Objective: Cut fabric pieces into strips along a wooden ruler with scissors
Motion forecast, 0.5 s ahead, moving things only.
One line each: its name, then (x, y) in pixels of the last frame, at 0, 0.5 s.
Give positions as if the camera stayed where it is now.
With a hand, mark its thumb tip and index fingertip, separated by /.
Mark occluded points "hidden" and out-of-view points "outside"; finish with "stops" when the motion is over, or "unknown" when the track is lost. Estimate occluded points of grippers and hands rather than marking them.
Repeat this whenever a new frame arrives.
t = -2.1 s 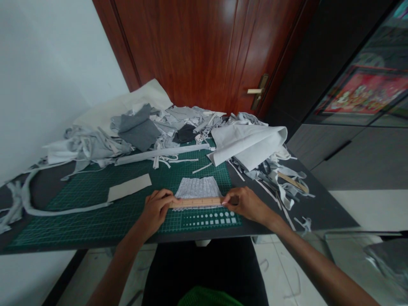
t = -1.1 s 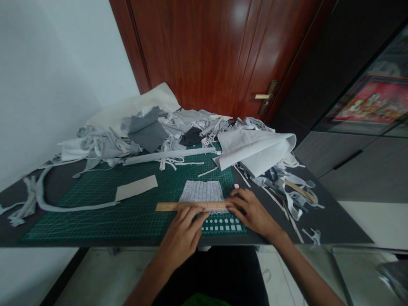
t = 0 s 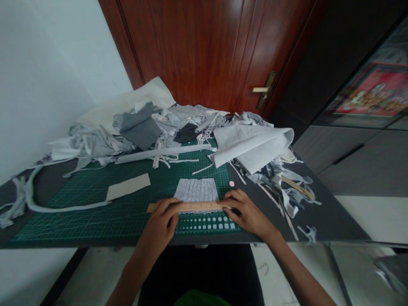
right hand: (226, 209)/(217, 203) (240, 198)/(233, 195)

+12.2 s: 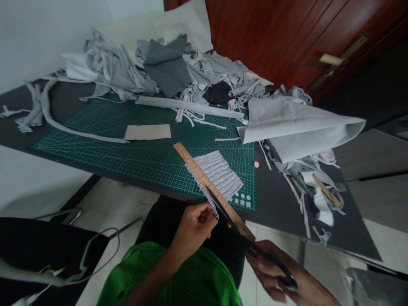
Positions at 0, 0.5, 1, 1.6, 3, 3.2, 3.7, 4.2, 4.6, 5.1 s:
black tailor scissors: (235, 231) (231, 226) (230, 222) (230, 220) (232, 220) (231, 218) (226, 216) (222, 212) (220, 211) (217, 209)
left hand: (219, 213)/(213, 224) (220, 216)/(213, 226) (221, 215)/(213, 226) (211, 209)/(210, 220) (205, 191)/(202, 211) (205, 191)/(202, 211) (205, 192)/(201, 213) (204, 193)/(202, 212) (204, 194)/(201, 213) (205, 198)/(201, 218)
right hand: (257, 264)/(258, 268) (251, 255)/(252, 259) (248, 252)/(253, 258) (247, 249)/(253, 254) (252, 245)/(254, 245) (250, 243)/(251, 242) (244, 244)/(252, 247) (238, 239)/(247, 240) (235, 236)/(245, 241) (233, 241)/(242, 245)

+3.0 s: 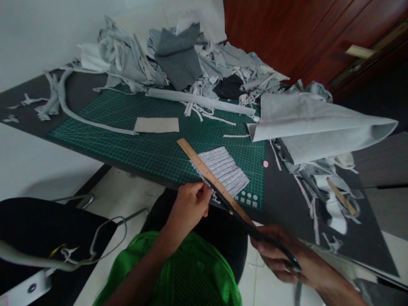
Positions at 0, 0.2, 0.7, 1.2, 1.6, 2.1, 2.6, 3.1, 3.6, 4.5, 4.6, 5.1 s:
grey striped fabric piece: (222, 172) (221, 171) (220, 171) (219, 171) (218, 171) (218, 170) (217, 171) (215, 169) (212, 169) stops
black tailor scissors: (237, 218) (235, 216) (232, 213) (228, 209) (225, 208) (222, 206) (221, 203) (219, 199) (215, 195) (211, 191) stops
left hand: (210, 187)/(207, 207) (210, 187)/(207, 207) (210, 188)/(206, 208) (210, 189)/(206, 208) (210, 190)/(206, 209) (211, 194)/(206, 213) (212, 195)/(205, 214) (212, 195)/(205, 215) (212, 195)/(205, 216) (212, 199)/(205, 219) stops
right hand: (257, 245)/(258, 245) (256, 243)/(256, 242) (249, 244)/(256, 247) (243, 238)/(251, 240) (241, 235)/(250, 240) (238, 239)/(246, 244) (235, 231)/(243, 234) (233, 223)/(242, 225) (228, 216)/(237, 222) (222, 209)/(233, 220) (221, 208)/(234, 220) (221, 206)/(230, 221)

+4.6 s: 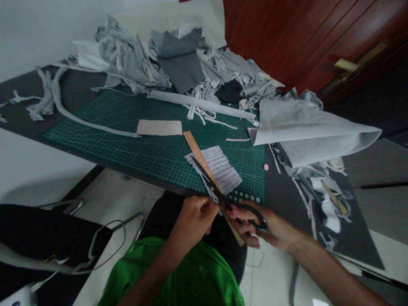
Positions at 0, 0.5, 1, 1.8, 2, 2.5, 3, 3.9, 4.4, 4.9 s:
wooden ruler: (212, 182) (212, 182) (212, 182) (212, 182) (212, 182) (212, 182) (212, 182) (219, 156) (225, 152) (222, 160)
grey striped fabric piece: (215, 171) (215, 171) (215, 171) (215, 170) (215, 170) (214, 171) (214, 171) (232, 149) (250, 144) (250, 144)
black tailor scissors: (218, 194) (218, 193) (217, 193) (213, 185) (213, 184) (233, 166) (259, 161) (279, 157) (273, 157) (273, 159)
thin grey striped fabric strip: hidden hidden hidden (202, 177) (202, 178) (215, 205) (204, 129) (225, 122) stops
left hand: (218, 202)/(211, 223) (220, 202)/(212, 223) (220, 203)/(213, 223) (220, 203)/(212, 223) (220, 203)/(212, 222) (218, 214)/(211, 233) (203, 123)/(207, 140) (224, 156)/(231, 152) (211, 150)/(219, 149) (207, 154)/(217, 153)
right hand: (231, 212)/(242, 224) (232, 210)/(239, 224) (230, 212)/(235, 219) (226, 203)/(234, 211) (227, 200)/(236, 210) (255, 188)/(254, 197) (263, 181)/(261, 177) (278, 177)/(275, 171) (274, 176)/(273, 168) (273, 176)/(272, 167)

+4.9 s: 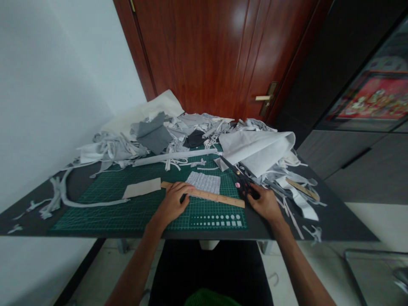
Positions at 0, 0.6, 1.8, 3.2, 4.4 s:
wooden ruler: (201, 195) (197, 192) (160, 169) (156, 165) (156, 165)
black tailor scissors: (242, 178) (244, 178) (249, 172) (237, 183) (260, 182)
left hand: (187, 194)/(195, 190) (189, 192)/(196, 190) (170, 169)/(175, 163) (191, 149)/(193, 146) (196, 111)/(195, 106)
right hand: (247, 192)/(246, 184) (248, 191)/(246, 184) (250, 188)/(250, 184) (248, 199)/(242, 189) (267, 184)/(266, 184)

